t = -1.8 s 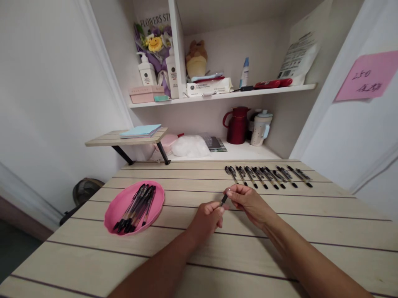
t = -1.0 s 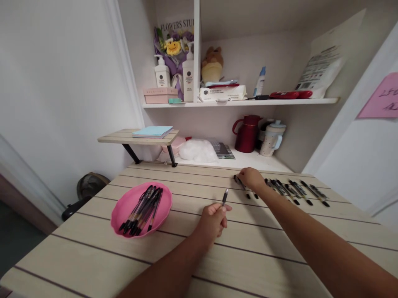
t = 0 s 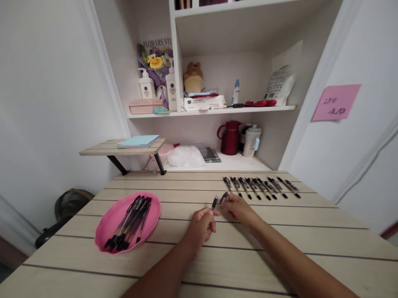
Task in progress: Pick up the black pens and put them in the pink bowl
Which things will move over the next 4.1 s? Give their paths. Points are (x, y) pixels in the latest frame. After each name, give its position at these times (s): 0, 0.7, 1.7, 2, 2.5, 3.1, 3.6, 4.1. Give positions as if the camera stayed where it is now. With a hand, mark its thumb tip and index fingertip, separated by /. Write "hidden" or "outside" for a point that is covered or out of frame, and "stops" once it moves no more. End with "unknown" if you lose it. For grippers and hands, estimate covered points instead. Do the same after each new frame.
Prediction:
black pen: (214, 204) (222, 212) (205, 202) (139, 193) (131, 213) hidden hidden hidden
black pen: (236, 188) (236, 188) (236, 188) (236, 188) (236, 188) (236, 188) (236, 188) (224, 188)
pen cap: (223, 198) (233, 199) (212, 194) (143, 187) (134, 206) hidden hidden hidden
left hand: (214, 212)/(219, 214) (220, 219)/(222, 223) (202, 209)/(204, 206) (139, 202)/(142, 204) (134, 210)/(127, 206) (147, 214)/(137, 199) (214, 205)/(215, 204) (215, 198)/(215, 195)
right hand: (221, 205)/(222, 205) (229, 203)/(232, 207) (230, 232)/(239, 238) (249, 252)/(250, 256) (247, 250)/(249, 255) (248, 249)/(249, 253) (241, 216)/(246, 226) (230, 197)/(230, 200)

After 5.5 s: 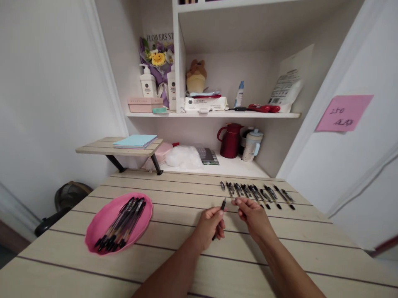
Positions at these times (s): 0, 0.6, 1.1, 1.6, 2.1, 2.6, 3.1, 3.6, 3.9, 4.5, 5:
black pen: (220, 217) (228, 215) (228, 215) (229, 215) (230, 214) (229, 214) (229, 215) (229, 214) (229, 215) (229, 215) (220, 211)
left hand: (224, 212)/(227, 212) (230, 217)/(233, 218) (229, 218)/(233, 217) (229, 218)/(233, 217) (230, 219)/(234, 219) (230, 218)/(234, 217) (230, 219)/(234, 217) (230, 219)/(234, 217) (230, 220)/(234, 217) (230, 220)/(233, 217) (222, 211)/(226, 211)
right hand: (236, 202)/(236, 201) (237, 201)/(236, 200) (235, 204)/(234, 205) (234, 207)/(233, 209) (234, 207)/(233, 208) (234, 208)/(233, 208) (235, 208)/(231, 206) (236, 207)/(232, 206) (235, 208)/(233, 207) (235, 206)/(234, 209) (232, 195)/(228, 197)

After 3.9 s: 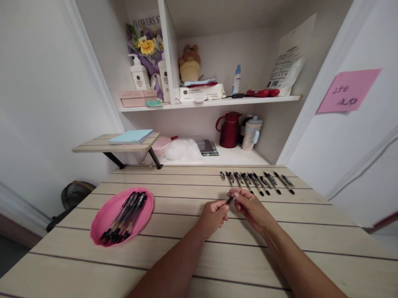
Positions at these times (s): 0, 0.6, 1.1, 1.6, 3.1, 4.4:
black pen: (228, 203) (228, 203) (219, 200) (210, 201) (230, 202) (181, 173)
pen cap: (223, 175) (223, 175) (223, 175) hidden (241, 191) (187, 165)
left hand: (229, 207)/(233, 204) (229, 208)/(232, 205) (220, 199)/(225, 200) (209, 193)/(215, 193) (230, 208)/(234, 207) (179, 181)/(180, 177)
right hand: (233, 196)/(232, 195) (234, 194)/(233, 197) (230, 184)/(226, 186) (219, 174)/(219, 174) (240, 189)/(238, 193) unknown

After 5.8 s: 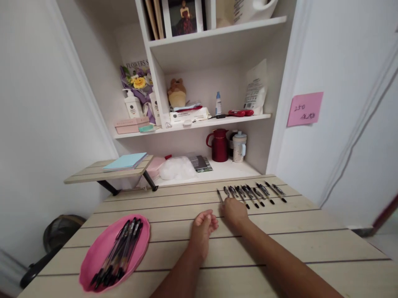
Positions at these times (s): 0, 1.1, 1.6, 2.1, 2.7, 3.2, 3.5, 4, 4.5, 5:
black pen: (220, 197) (205, 216) (222, 217) (223, 218) stops
left hand: (210, 216)/(211, 214) (206, 210)/(210, 211) (223, 221)/(228, 225) (224, 223)/(229, 227) (224, 223)/(228, 226) (222, 223)/(228, 226) (223, 225)/(228, 229) (223, 226)/(228, 231) (223, 225)/(228, 229) (224, 225)/(228, 228)
right hand: (224, 207)/(225, 209) (229, 201)/(228, 201) (232, 207)/(233, 210) (234, 201)/(235, 204) (231, 207)/(231, 210) (230, 209)/(229, 212) (229, 208)/(229, 211) (228, 209)/(231, 215) (229, 211)/(229, 211) (230, 213)/(229, 210)

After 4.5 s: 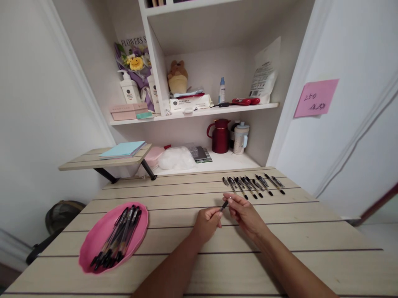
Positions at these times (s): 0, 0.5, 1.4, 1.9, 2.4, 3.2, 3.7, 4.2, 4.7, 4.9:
black pen: (223, 208) (223, 208) (223, 207) (217, 203) (213, 201) (218, 205) (220, 206) (215, 206) (209, 201) (209, 208)
pen cap: (225, 181) (225, 181) (225, 181) (225, 181) (228, 183) (234, 187) (229, 190) (221, 195) (216, 189) (217, 190)
left hand: (221, 214)/(225, 217) (221, 214)/(225, 217) (221, 214)/(225, 214) (216, 208)/(221, 210) (213, 204)/(217, 207) (218, 209)/(222, 212) (220, 211)/(223, 214) (218, 208)/(220, 214) (212, 203)/(215, 203) (215, 204)/(216, 209)
right hand: (228, 201)/(227, 200) (229, 203)/(227, 200) (229, 201)/(226, 199) (226, 195)/(224, 193) (223, 180)/(222, 179) (235, 189)/(234, 187) (228, 192)/(229, 193) (219, 197)/(225, 201) (217, 189)/(214, 191) (218, 190)/(214, 189)

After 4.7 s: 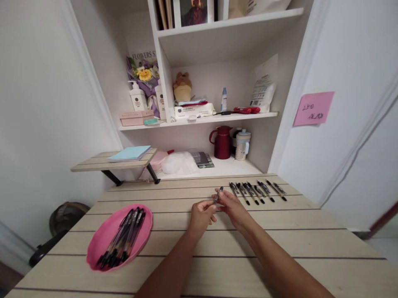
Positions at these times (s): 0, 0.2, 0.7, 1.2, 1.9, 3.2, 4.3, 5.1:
black pen: (212, 204) (213, 211) (212, 207) (141, 190) hidden hidden hidden hidden
black pen: (234, 191) (234, 191) (234, 191) (234, 191) (234, 191) (205, 211) (212, 213) (220, 208)
pen cap: (219, 193) (220, 194) (217, 196) (149, 177) hidden hidden hidden hidden
left hand: (215, 207)/(218, 207) (218, 208)/(219, 213) (216, 209)/(216, 215) (144, 193)/(143, 193) (165, 210)/(165, 210) (207, 201)/(209, 201) (212, 203)/(215, 206) (221, 208)/(221, 212)
right hand: (220, 193)/(217, 195) (221, 194)/(217, 193) (213, 197)/(213, 200) (221, 226)/(219, 228) (222, 217)/(222, 223) (238, 191)/(239, 192) (226, 201)/(225, 203) (223, 195)/(224, 196)

